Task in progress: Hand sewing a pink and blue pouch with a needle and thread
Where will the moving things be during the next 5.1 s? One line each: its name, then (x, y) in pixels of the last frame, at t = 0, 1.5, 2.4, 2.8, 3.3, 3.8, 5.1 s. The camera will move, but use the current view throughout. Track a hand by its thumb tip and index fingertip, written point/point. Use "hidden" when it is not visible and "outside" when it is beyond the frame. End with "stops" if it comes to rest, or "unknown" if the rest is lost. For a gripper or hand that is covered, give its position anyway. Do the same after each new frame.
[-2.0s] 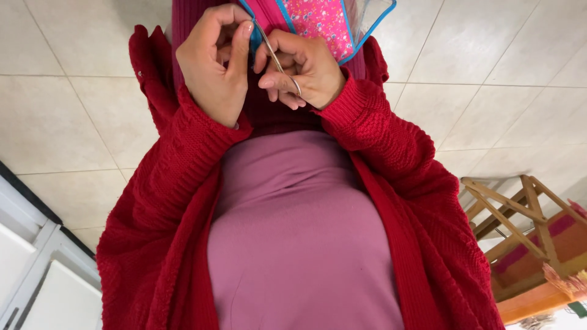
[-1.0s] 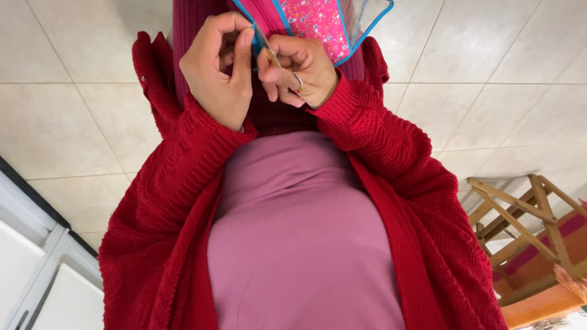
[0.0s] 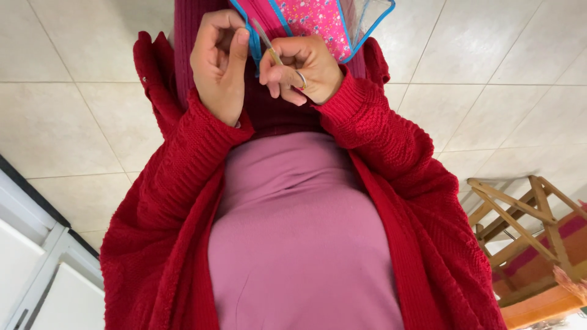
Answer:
pink floral pouch with blue trim: (310, 22) (318, 9) (308, 17) (308, 18) (307, 19) (307, 18) outside
small metal scissors: (276, 57) (286, 36) (270, 53) (271, 55) (272, 53) (272, 57) (291, 20)
left hand: (243, 30)/(243, 30) outside/(231, 3) (235, 15)/(242, 20) (243, 24)/(246, 27) (243, 27)/(246, 29) (239, 28)/(245, 28) outside
right hand: (263, 74)/(263, 79) (258, 37)/(268, 39) (254, 72)/(256, 74) (250, 74)/(258, 73) (254, 73)/(262, 75) (258, 72)/(257, 79) (266, 15)/outside

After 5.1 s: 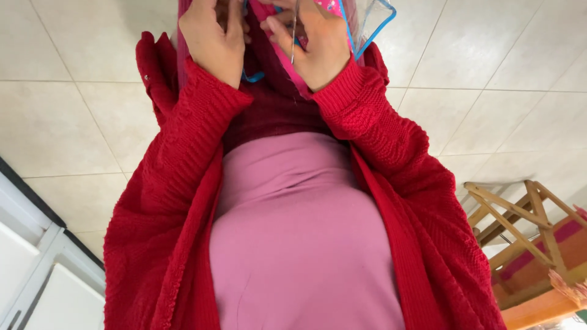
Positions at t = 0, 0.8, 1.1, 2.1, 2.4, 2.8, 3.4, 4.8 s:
pink floral pouch with blue trim: (327, 7) (309, 19) (305, 26) (307, 25) (306, 24) (318, 14) (318, 11) (305, 18)
small metal scissors: (294, 27) (261, 49) (259, 53) (262, 54) (261, 51) (277, 42) (277, 30) (260, 47)
left hand: outside (228, 12)/(233, 10) (232, 19)/(237, 19) (234, 28)/(236, 29) (233, 29)/(236, 28) (226, 1)/(223, 7) unknown
right hand: (270, 22)/(271, 8) (240, 73)/(250, 59) (240, 73)/(247, 69) (248, 67)/(256, 72) (250, 64)/(257, 71) (247, 47)/(253, 24) (258, 30)/(257, 6) (243, 59)/(254, 76)

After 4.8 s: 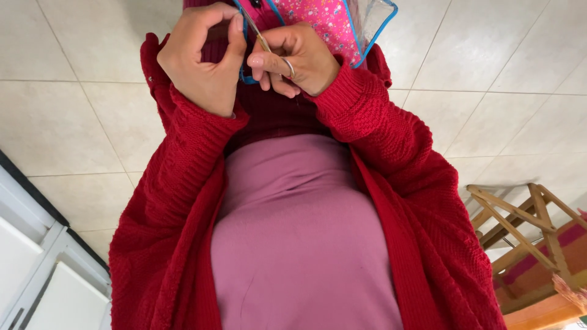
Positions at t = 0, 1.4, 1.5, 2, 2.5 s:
pink floral pouch with blue trim: (312, 16) (313, 10) (313, 9) outside (278, 22)
small metal scissors: (265, 46) (265, 39) (264, 38) (283, 37) (289, 12)
left hand: (235, 15)/(238, 18) (233, 20)/(238, 23) (233, 20)/(238, 25) (219, 2)/(222, 2) outside
right hand: (248, 58)/(258, 75) (253, 54)/(260, 74) (254, 53)/(260, 72) (250, 42)/(261, 39) outside

